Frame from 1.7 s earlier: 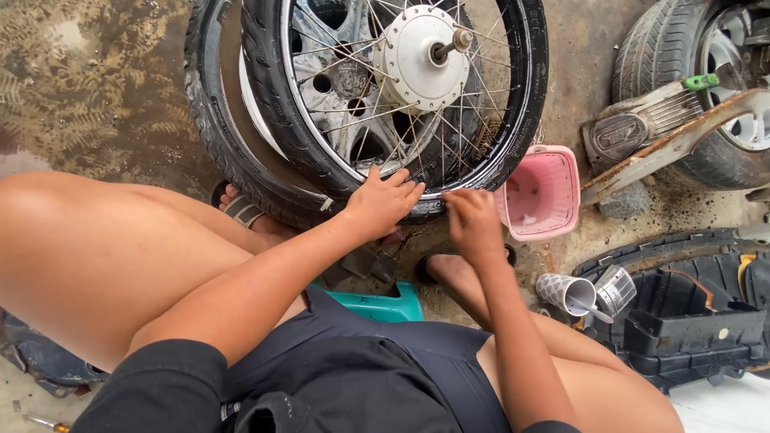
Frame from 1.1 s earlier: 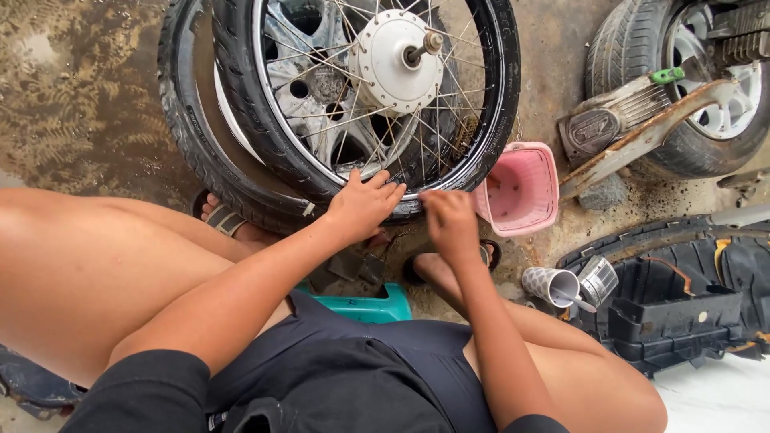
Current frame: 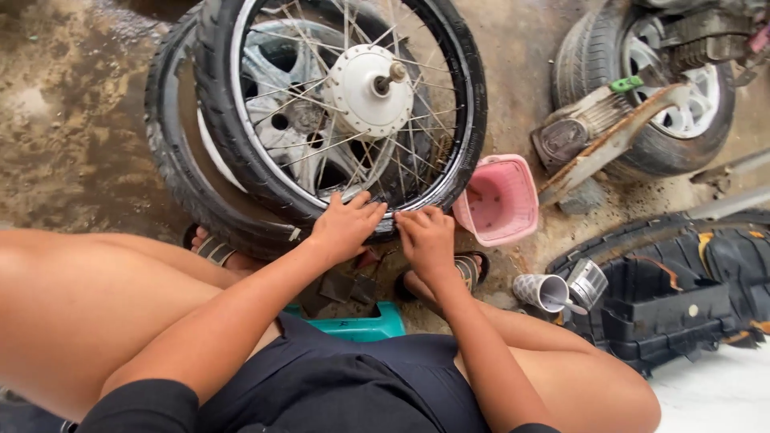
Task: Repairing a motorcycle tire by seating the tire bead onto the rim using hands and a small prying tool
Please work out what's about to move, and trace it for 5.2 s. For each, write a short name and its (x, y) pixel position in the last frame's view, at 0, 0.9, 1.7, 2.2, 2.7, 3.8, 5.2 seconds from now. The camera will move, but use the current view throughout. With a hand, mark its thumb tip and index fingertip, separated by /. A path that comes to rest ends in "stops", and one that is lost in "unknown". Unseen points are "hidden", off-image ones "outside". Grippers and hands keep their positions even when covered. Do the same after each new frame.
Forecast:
right hand: (398, 224)/(395, 220) (407, 220)/(402, 216) (406, 222)/(401, 217) (419, 214)/(415, 208) (420, 213)/(417, 206) (408, 224)/(400, 217) (404, 224)/(398, 219)

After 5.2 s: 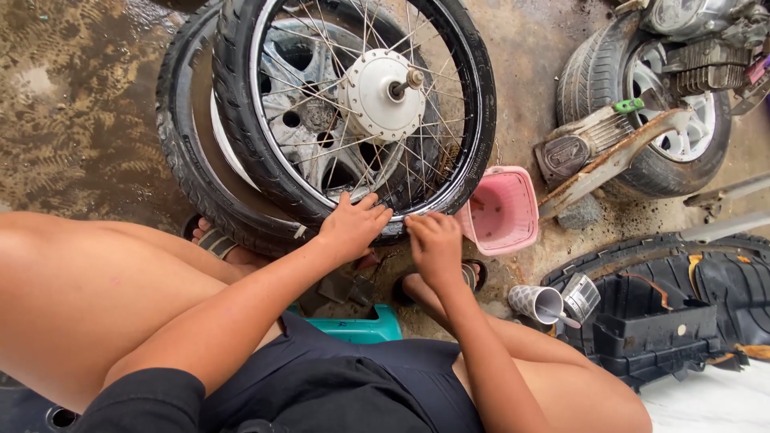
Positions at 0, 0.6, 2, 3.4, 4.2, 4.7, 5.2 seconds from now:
left hand: (366, 250)/(388, 211) (367, 249)/(387, 209) (365, 249)/(388, 211) (363, 251)/(385, 211) (364, 249)/(390, 196) stops
right hand: (409, 230)/(404, 224) (432, 216)/(429, 210) (413, 218)/(410, 213) (414, 217)/(421, 211) (395, 216)/(409, 214) (392, 222)/(405, 218) (407, 216)/(418, 214)

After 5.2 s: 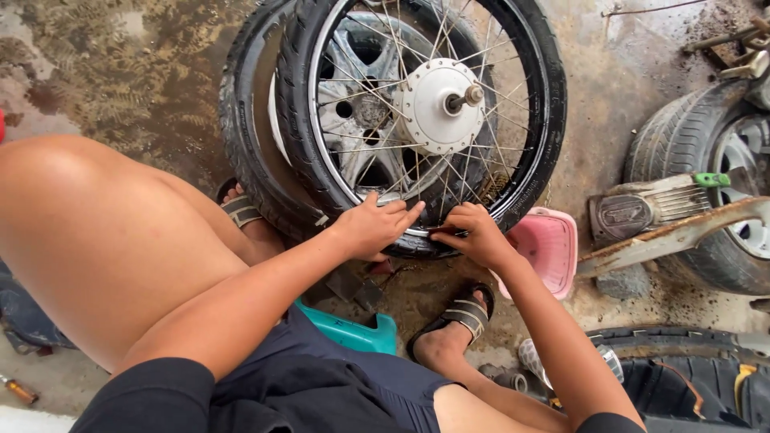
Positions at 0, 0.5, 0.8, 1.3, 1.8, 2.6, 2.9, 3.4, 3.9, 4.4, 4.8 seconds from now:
small reddish-brown sandpaper piece: (442, 229) (432, 229) (430, 228) (450, 224) (427, 219) (438, 224) (436, 224) (441, 225) (444, 226) (435, 227) (443, 226)
right hand: (432, 234)/(444, 235) (421, 233)/(434, 233) (417, 233)/(429, 232) (445, 234)/(445, 221) (426, 228)/(434, 222) (430, 235)/(447, 230) (426, 237)/(446, 233) (433, 233)/(451, 235) stops

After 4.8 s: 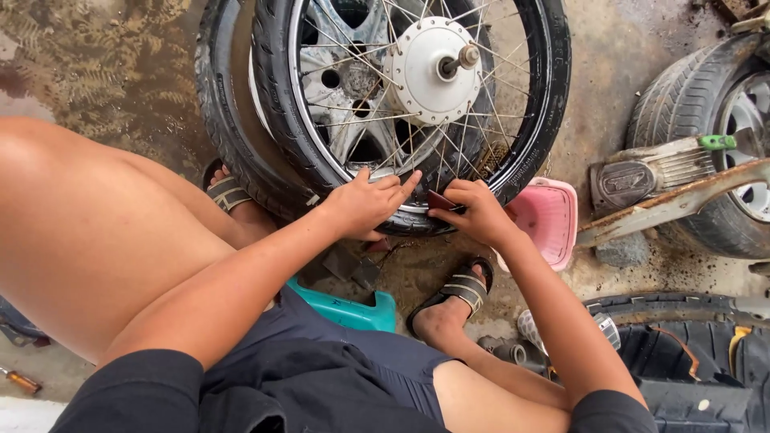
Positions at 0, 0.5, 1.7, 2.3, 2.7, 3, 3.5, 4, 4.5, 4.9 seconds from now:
small reddish-brown sandpaper piece: (440, 202) (461, 196) (438, 195) (453, 201) (466, 201) (450, 204) (440, 193) (428, 198) (419, 211) (418, 217)
left hand: (378, 236)/(419, 177) (408, 231)/(420, 173) (440, 202)/(441, 197) (454, 201)/(453, 197) (471, 204)/(467, 198) (455, 208)/(450, 201) (441, 199)/(439, 188) (427, 192)/(427, 193) (422, 206)/(423, 204) (423, 230)/(416, 214)
right hand: (432, 210)/(452, 212) (455, 212)/(472, 205) (488, 195)/(487, 187) (525, 189)/(519, 194) (540, 137)/(555, 136) (520, 143)/(560, 141) (498, 170)/(526, 173) (495, 169)/(520, 170) stops

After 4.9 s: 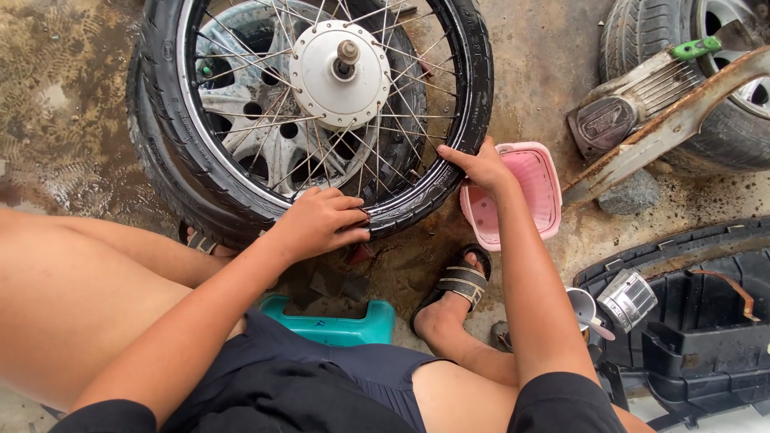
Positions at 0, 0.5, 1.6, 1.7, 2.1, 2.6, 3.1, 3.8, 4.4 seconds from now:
small reddish-brown sandpaper piece: (362, 221) (353, 209) (337, 203) (343, 204) (404, 190) (409, 194) (414, 194) (446, 194) (359, 185)
small reddish-brown sandpaper piece: (360, 254) (360, 254) (361, 257) (363, 256) (445, 220) (501, 201) (483, 194) (510, 161) (416, 165)
left hand: (370, 234)/(361, 219) (358, 208)/(363, 199) (349, 196)/(356, 198) (358, 197)/(364, 195) (402, 197)/(412, 175) (409, 201)/(416, 180) (414, 200)/(423, 179) (457, 203)/(459, 183) (355, 194)/(360, 189)
right hand: (435, 146)/(467, 143) (431, 147)/(464, 142) (360, 270)/(354, 262) (362, 268)/(357, 257) (440, 213)/(443, 208) (502, 208)/(502, 202) (472, 199)/(483, 191) (514, 166)/(512, 156) (408, 146)/(414, 153)

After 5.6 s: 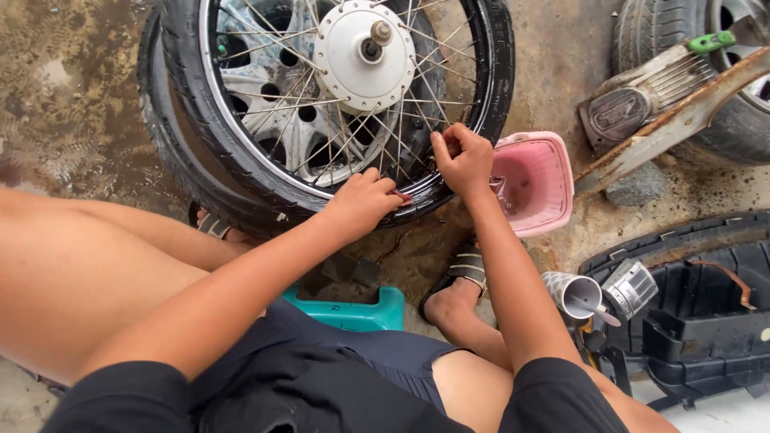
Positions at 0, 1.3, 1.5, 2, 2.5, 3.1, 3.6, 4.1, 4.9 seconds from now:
small reddish-brown sandpaper piece: (402, 196) (392, 199) (398, 196) (387, 200) (391, 200) (423, 189) (428, 187) (428, 188) (414, 196)
small reddish-brown sandpaper piece: (452, 147) (451, 145) (452, 145) (453, 144) (453, 147) (457, 143) (458, 148) (489, 133) (486, 133)
left hand: (394, 208)/(393, 203) (387, 207)/(384, 203) (390, 207)/(389, 202) (381, 206)/(375, 205) (386, 204)/(380, 203) (414, 196)/(410, 193) (420, 195)/(417, 192) (420, 197)/(416, 192) (409, 202)/(405, 198)
right hand: (434, 136)/(440, 144) (434, 134)/(440, 144) (434, 135)/(440, 145) (435, 134)/(441, 144) (436, 135)/(442, 145) (443, 127)/(443, 145) (466, 121)/(452, 143) (481, 112)/(480, 134) (478, 115)/(479, 133)

